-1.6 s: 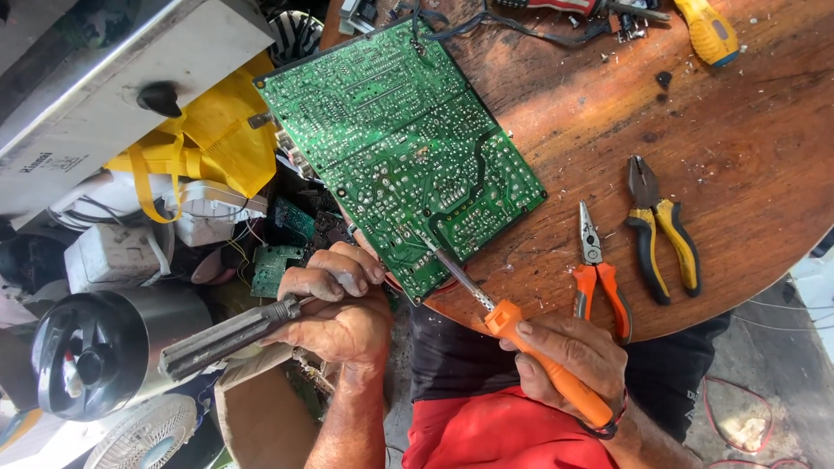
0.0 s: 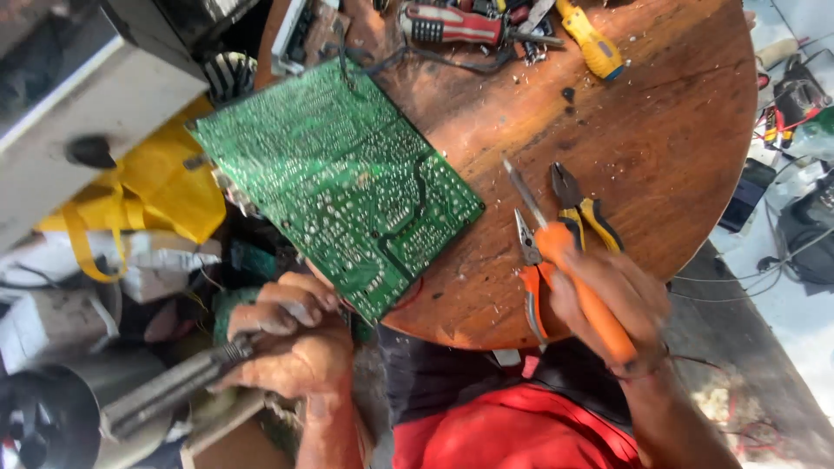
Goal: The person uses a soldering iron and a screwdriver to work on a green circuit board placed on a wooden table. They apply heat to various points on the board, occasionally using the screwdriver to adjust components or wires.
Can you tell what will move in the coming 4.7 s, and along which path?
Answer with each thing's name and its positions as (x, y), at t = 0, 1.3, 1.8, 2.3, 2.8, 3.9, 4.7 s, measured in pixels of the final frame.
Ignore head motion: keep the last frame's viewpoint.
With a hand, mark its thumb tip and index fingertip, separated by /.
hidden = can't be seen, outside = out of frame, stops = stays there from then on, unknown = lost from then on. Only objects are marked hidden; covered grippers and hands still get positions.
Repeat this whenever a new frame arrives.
orange soldering iron: (564, 261) (476, 320) (477, 303) (464, 324) (473, 332) (455, 347) (516, 322)
gray-handled screwdriver: (202, 373) (183, 375) (185, 371) (182, 366) (182, 368) (177, 366) (172, 364)
left hand: (210, 389)/(286, 334) (204, 384)/(281, 330) (198, 384)/(278, 331) (200, 380)/(274, 327) (195, 379)/(273, 328) (191, 381)/(277, 326) (189, 387)/(281, 328)
right hand: (561, 301)/(574, 267) (496, 341)/(483, 311) (492, 323)/(479, 294) (474, 356)/(462, 322) (488, 358)/(484, 331) (459, 372)/(457, 345) (516, 364)/(523, 334)

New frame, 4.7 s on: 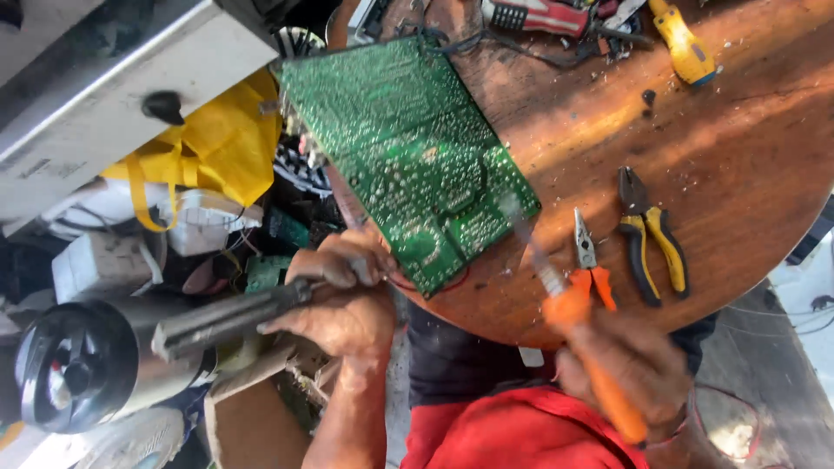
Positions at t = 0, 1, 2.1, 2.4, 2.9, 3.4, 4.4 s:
orange soldering iron: (573, 320) (678, 237) (497, 242) (500, 246) (501, 248) (518, 334) (534, 351)
gray-handled screwdriver: (255, 307) (263, 316) (299, 370) (311, 393) (309, 390) (328, 401) (342, 401)
large green circuit board: (408, 159) (446, 183) (422, 179) (420, 182) (418, 182) (426, 181) (426, 181)
left hand: (269, 331)/(351, 291) (273, 340)/(333, 273) (321, 356)/(326, 338) (324, 397)/(360, 352) (294, 400)/(354, 375) (332, 389)/(373, 386) (354, 382)/(384, 387)
right hand: (566, 363)/(581, 334) (649, 264)/(669, 243) (478, 279)/(484, 259) (485, 281)/(486, 259) (485, 281)/(488, 256) (528, 402)/(528, 347) (548, 390)/(548, 352)

